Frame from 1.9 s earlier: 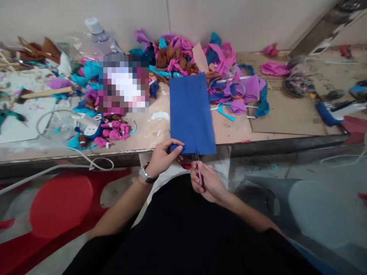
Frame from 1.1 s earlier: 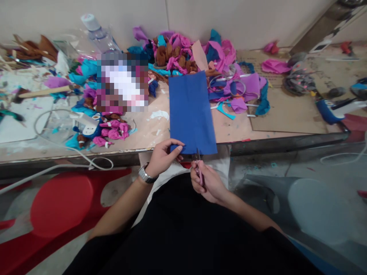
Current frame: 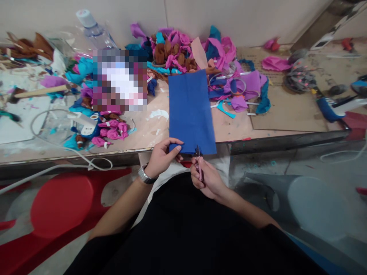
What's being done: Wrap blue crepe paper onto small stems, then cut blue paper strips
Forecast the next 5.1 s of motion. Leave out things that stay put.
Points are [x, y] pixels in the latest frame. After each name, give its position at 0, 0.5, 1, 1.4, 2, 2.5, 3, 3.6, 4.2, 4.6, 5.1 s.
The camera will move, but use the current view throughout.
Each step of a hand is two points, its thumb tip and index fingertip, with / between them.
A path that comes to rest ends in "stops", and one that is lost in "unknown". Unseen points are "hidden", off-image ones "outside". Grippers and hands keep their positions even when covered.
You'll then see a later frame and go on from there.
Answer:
left hand: [183, 147]/[182, 144] [184, 148]/[184, 146] [183, 148]/[184, 146] [183, 148]/[183, 146] [184, 149]/[184, 147] [183, 150]/[183, 148] [183, 155]/[185, 151] stops

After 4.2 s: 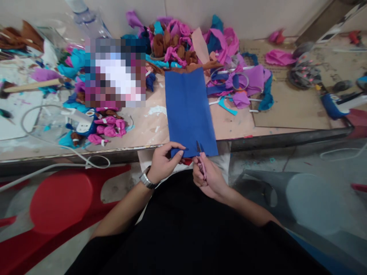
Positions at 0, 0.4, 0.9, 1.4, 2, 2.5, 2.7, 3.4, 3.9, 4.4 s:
blue crepe paper sheet: [190, 113] [189, 113] [189, 114] [189, 115] [190, 117] [190, 119] [191, 119] [190, 120] [190, 121] [190, 123]
right hand: [201, 152]/[195, 163] [200, 151]/[194, 162] [200, 151]/[195, 162] [201, 150]/[195, 161] [202, 149]/[202, 170] [202, 150]/[200, 168] [203, 149]/[197, 160] [201, 155]/[196, 166] [200, 151]/[199, 164] [199, 149]/[198, 162]

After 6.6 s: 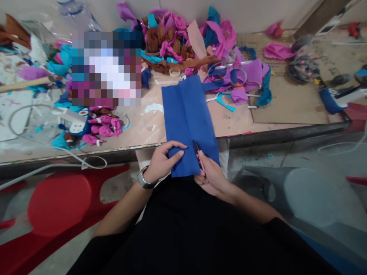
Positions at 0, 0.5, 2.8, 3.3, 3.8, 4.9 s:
blue crepe paper sheet: [188, 125] [189, 129] [189, 134] [189, 135] [188, 137] [189, 139]
pink-handled scissors: [199, 156] [199, 152] hidden hidden [198, 148] [198, 148]

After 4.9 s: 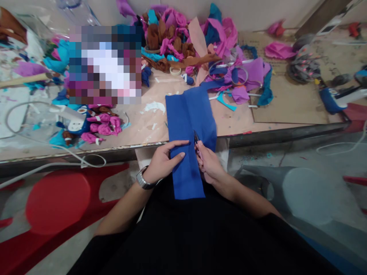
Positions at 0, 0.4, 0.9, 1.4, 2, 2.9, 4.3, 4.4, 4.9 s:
left hand: [186, 153]/[188, 142] [187, 158]/[189, 144] [186, 159]/[188, 144] [187, 159]/[187, 140] [184, 157]/[183, 137] [185, 159]/[184, 138] [186, 162]/[185, 140] stops

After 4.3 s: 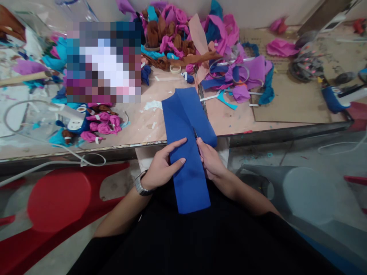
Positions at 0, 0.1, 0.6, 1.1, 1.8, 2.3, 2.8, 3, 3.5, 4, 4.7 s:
pink-handled scissors: [198, 141] [198, 141] [198, 142] [198, 142] [198, 141] [200, 141] [200, 139] [199, 138] [198, 137] [198, 136] [197, 130]
left hand: [186, 161]/[185, 139] [186, 161]/[185, 139] [186, 161]/[185, 139] [186, 162]/[186, 140] [186, 163]/[186, 140] [188, 141]/[187, 125] [187, 146]/[186, 123] [186, 146]/[184, 122] stops
right hand: [197, 135]/[198, 153] [198, 135]/[199, 154] [197, 135]/[198, 154] [198, 135]/[199, 155] [197, 135]/[197, 151] [200, 135]/[199, 151] [199, 133]/[196, 148] [198, 132]/[197, 148] [198, 131]/[198, 148] [198, 131]/[197, 148] [196, 126]/[187, 135]

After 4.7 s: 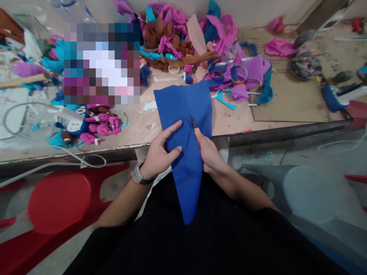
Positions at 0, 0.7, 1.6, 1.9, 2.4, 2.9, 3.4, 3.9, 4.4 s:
blue crepe paper sheet: [185, 139] [184, 139] [185, 139] [184, 138] [184, 137] [183, 131] stops
pink-handled scissors: [196, 131] [195, 130] [195, 124] [195, 119] [194, 118] [194, 114] [194, 112] [194, 111] [194, 109]
right hand: [195, 127]/[186, 135] [195, 126]/[185, 134] [195, 118]/[187, 132] [196, 111]/[189, 127] [195, 109]/[190, 126] [195, 107]/[189, 123] [195, 105]/[188, 121] [198, 102]/[187, 119] [195, 100]/[188, 118]

